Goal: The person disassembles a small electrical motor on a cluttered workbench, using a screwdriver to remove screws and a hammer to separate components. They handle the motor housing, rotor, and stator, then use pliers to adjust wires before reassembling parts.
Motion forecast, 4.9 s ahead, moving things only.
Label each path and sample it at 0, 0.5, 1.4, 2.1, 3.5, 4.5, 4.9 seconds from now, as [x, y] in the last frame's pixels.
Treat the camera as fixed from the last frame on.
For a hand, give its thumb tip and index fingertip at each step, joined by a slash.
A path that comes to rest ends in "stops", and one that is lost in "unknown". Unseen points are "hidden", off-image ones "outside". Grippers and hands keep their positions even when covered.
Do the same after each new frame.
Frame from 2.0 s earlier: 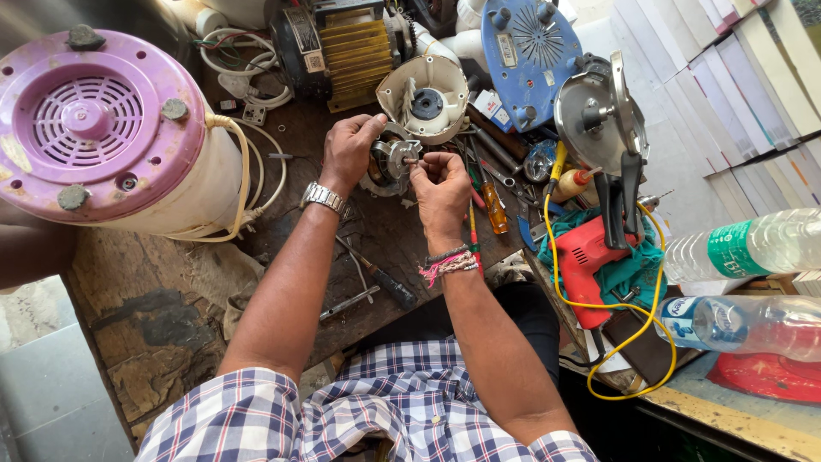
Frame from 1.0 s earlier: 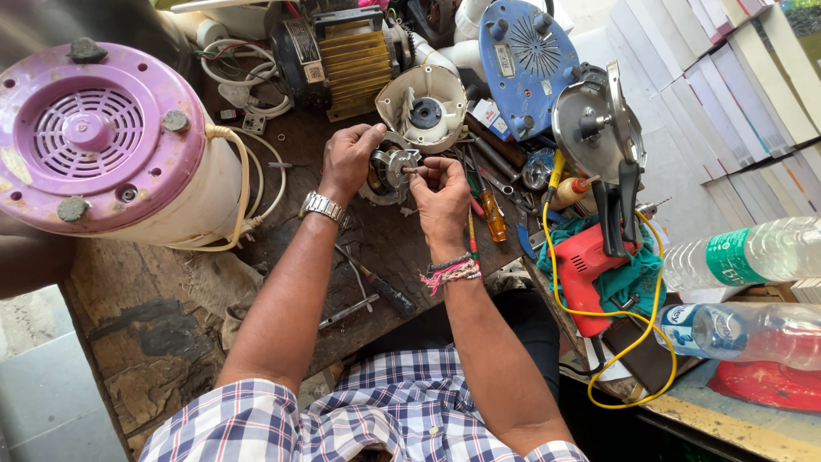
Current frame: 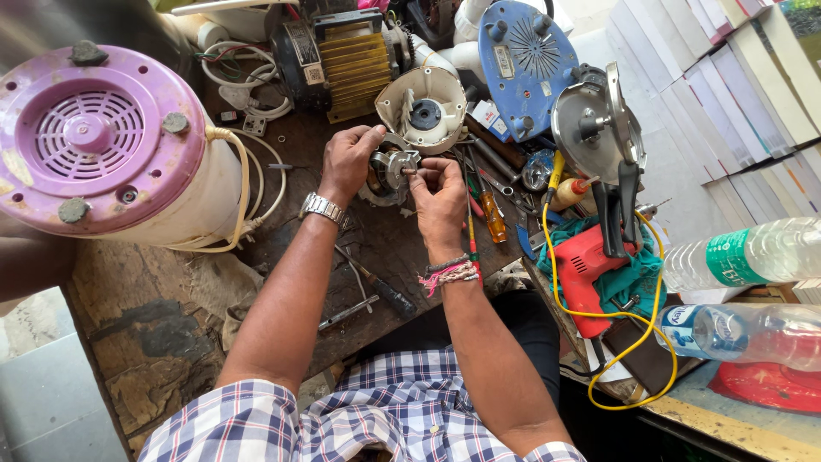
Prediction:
right hand: [410, 173]/[423, 164] [416, 169]/[431, 158] [433, 186]/[437, 176] [395, 157]/[400, 152] [405, 164]/[391, 136] [431, 239]/[430, 228] [396, 201]/[406, 195]

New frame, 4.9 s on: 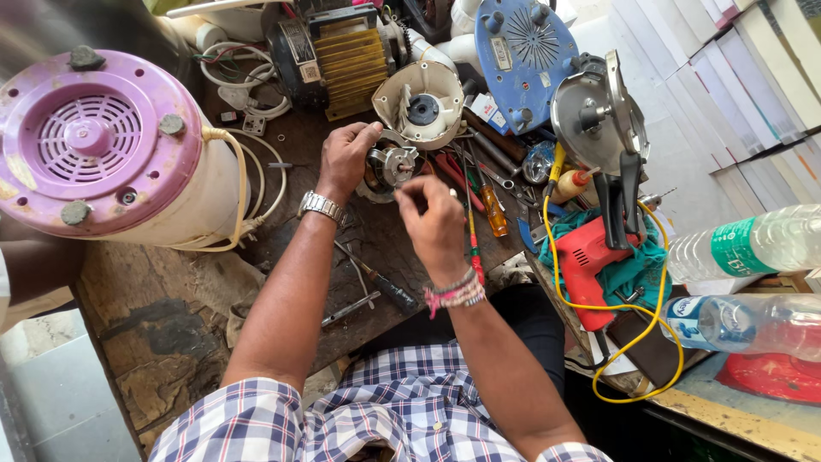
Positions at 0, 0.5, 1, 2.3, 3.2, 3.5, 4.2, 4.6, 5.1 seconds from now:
black-handled screwdriver: [381, 280] [398, 257] [486, 195] [488, 167] [467, 182] [467, 182] [472, 188] [470, 190] [459, 196]
right hand: [397, 197]/[407, 191] [413, 276]/[422, 250] [507, 212]/[552, 183] [515, 176]/[546, 147] [491, 189]/[501, 152] [491, 174]/[498, 149] [498, 185]/[508, 160] [500, 190]/[508, 171] [474, 212]/[486, 174]

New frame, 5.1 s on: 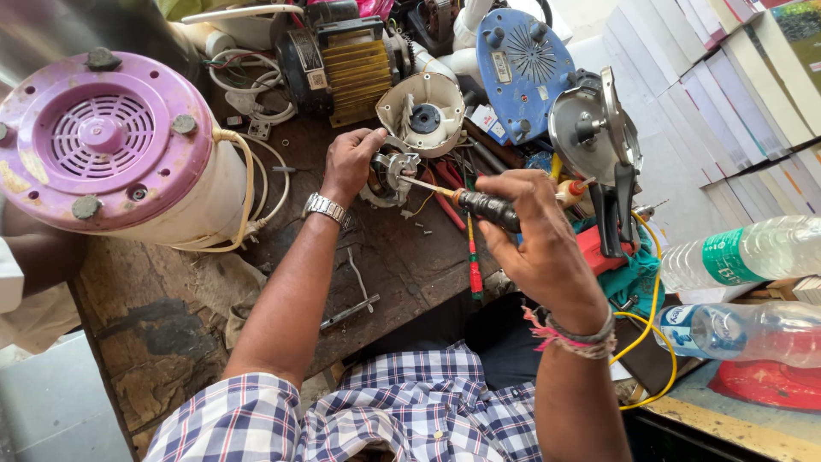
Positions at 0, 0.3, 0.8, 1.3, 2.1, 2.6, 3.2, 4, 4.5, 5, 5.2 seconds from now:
motor stator with wires: [378, 173] [378, 173] [378, 174] [369, 175] [381, 185] [374, 190] [369, 221] [376, 224] [381, 217] stops
rotor with metal end bracket: [399, 173] [399, 173] [395, 171] [387, 177] [403, 192] [401, 195] [396, 227] [402, 231] [406, 220] stops
black-handled screwdriver: [463, 198] [470, 195] [479, 219] [442, 281] [393, 264] [382, 290] stops
wooden-handled ball-peen hammer: [490, 144] [490, 144] [490, 144] [490, 144] [490, 144] [490, 144] [490, 144] [480, 147] [490, 143] [481, 155] [481, 167]
small blue and white box: [489, 122] [489, 122] [489, 122] [489, 122] [489, 122] [489, 122] [489, 122] [489, 122] [503, 144] [517, 167] [523, 182]
thin red and green screwdriver: [472, 248] [472, 248] [472, 248] [472, 248] [472, 248] [479, 240] [465, 228] stops
left hand: [382, 129]/[385, 140] [382, 128]/[384, 139] [380, 129]/[379, 140] [372, 137]/[377, 142] [403, 184]/[395, 156] [375, 242]/[395, 155] [367, 257]/[379, 194] [378, 255]/[389, 200] [383, 252]/[388, 194] [382, 249]/[387, 187] [384, 246]/[389, 186]
right hand: [474, 216]/[487, 180] [482, 203]/[494, 176] [497, 247]/[505, 229] [442, 313]/[456, 303] [419, 287]/[429, 278] [460, 268]/[472, 245] [472, 210]/[475, 205] [478, 165]/[499, 147] [480, 152]/[477, 169] [487, 175]/[483, 166] [486, 190]/[483, 173]

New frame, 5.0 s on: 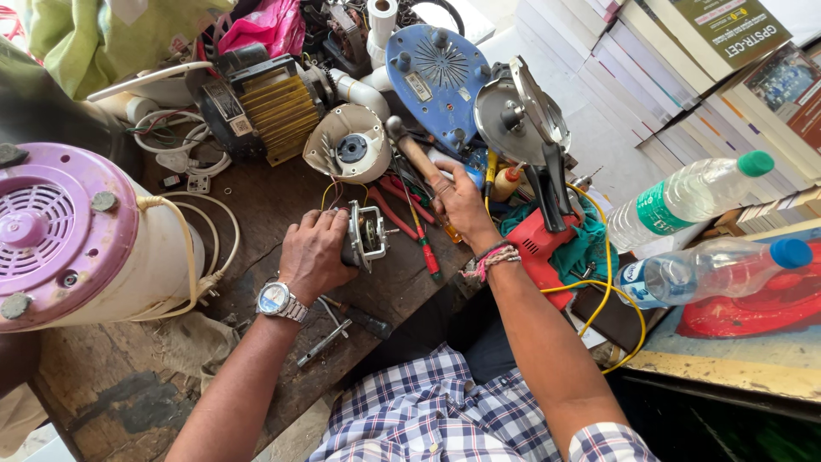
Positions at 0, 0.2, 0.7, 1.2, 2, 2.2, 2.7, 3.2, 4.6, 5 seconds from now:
motor stator with wires: [343, 236] [343, 236] [350, 226] [352, 224] [352, 224] [349, 227] [351, 221] [347, 217] [351, 218] [345, 216]
rotor with metal end bracket: [367, 234] [369, 233] [373, 219] [374, 214] [374, 215] [373, 219] [374, 212] stops
wooden-handled ball-peen hammer: [422, 162] [424, 173] [410, 302] [396, 298] [400, 302] [441, 267] [390, 296] [380, 316] [361, 301] [379, 309]
left hand: [352, 271]/[343, 210] [353, 268]/[344, 209] [364, 258]/[344, 206] [361, 254]/[343, 213] [354, 255]/[345, 213] [352, 255]/[345, 211] [352, 249]/[343, 209] [355, 248]/[343, 202] [359, 249]/[345, 199] [352, 249]/[342, 197]
right hand: [437, 178]/[433, 170] [438, 192]/[434, 177] [405, 319]/[409, 295] [397, 318]/[401, 293] [406, 325]/[407, 291] [438, 285]/[449, 257] [396, 315]/[396, 284] [390, 338]/[381, 301] [377, 319]/[369, 282] [397, 332]/[386, 293]

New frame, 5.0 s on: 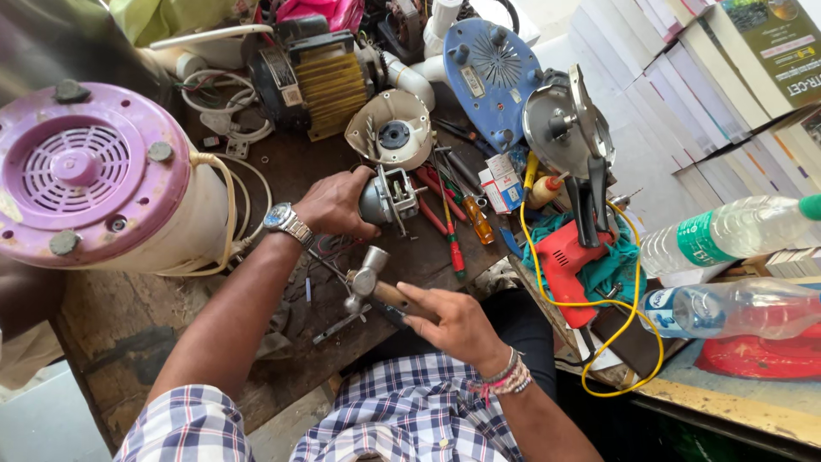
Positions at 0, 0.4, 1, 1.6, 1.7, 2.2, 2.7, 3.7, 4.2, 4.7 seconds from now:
motor stator with wires: [371, 201] [363, 203] [363, 216] [365, 218] [366, 218] [361, 217] [364, 221] [322, 229] [315, 231] [315, 231]
rotor with metal end bracket: [398, 196] [389, 193] [394, 211] [395, 215] [395, 216] [432, 211] [463, 225] [428, 239] [426, 239] [415, 231]
wooden-handled ball-peen hammer: [399, 299] [436, 283] [459, 203] [462, 194] stops
left hand: [374, 235]/[371, 182] [368, 234]/[361, 183] [360, 247]/[375, 188] [362, 247]/[377, 192] [362, 246]/[378, 193] [361, 246]/[376, 192] [357, 246]/[372, 192] [323, 266]/[342, 211] [404, 230]/[403, 203] [409, 208]/[397, 201]
right hand: [409, 324]/[404, 284] [437, 307]/[445, 275] [449, 225]/[460, 205] [405, 213]/[410, 201] [403, 221]/[411, 195] [450, 204]/[447, 187] [488, 222]/[484, 207] [462, 248]/[448, 245] [459, 251]/[442, 241] [444, 251]/[444, 231]

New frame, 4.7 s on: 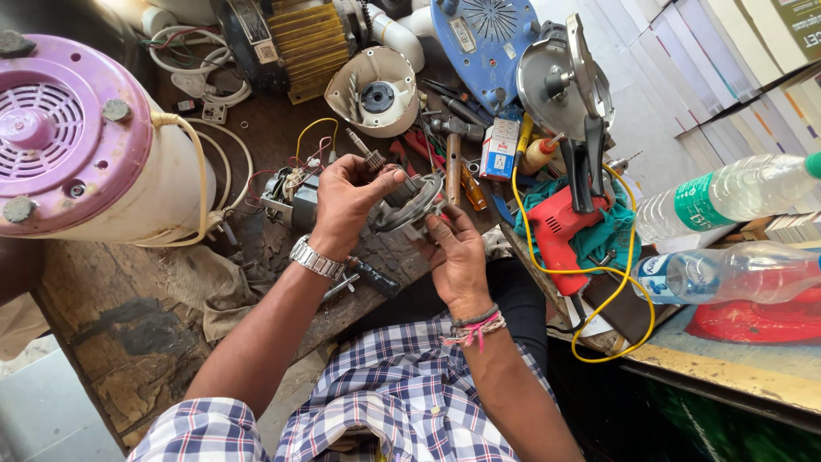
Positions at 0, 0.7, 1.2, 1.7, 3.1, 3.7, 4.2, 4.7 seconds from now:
motor stator with wires: [298, 199] [298, 199] [298, 199] [298, 199] [304, 199] [323, 186] [340, 188] [353, 172]
rotor with metal end bracket: [403, 199] [412, 191] [400, 201] [412, 240] [417, 232] stops
left hand: [399, 175]/[386, 169] [391, 183]/[385, 160] [372, 159]/[383, 173] [399, 200]/[403, 212] [308, 203]/[250, 197] [355, 206]/[297, 160] [377, 210]/[320, 161] [378, 187]/[334, 141]
right hand: [435, 220]/[436, 200] [431, 234]/[451, 189] [405, 234]/[448, 185] [413, 266]/[443, 221] [426, 275]/[454, 230] [381, 321]/[386, 269] [384, 320]/[386, 273] [399, 211]/[397, 191]

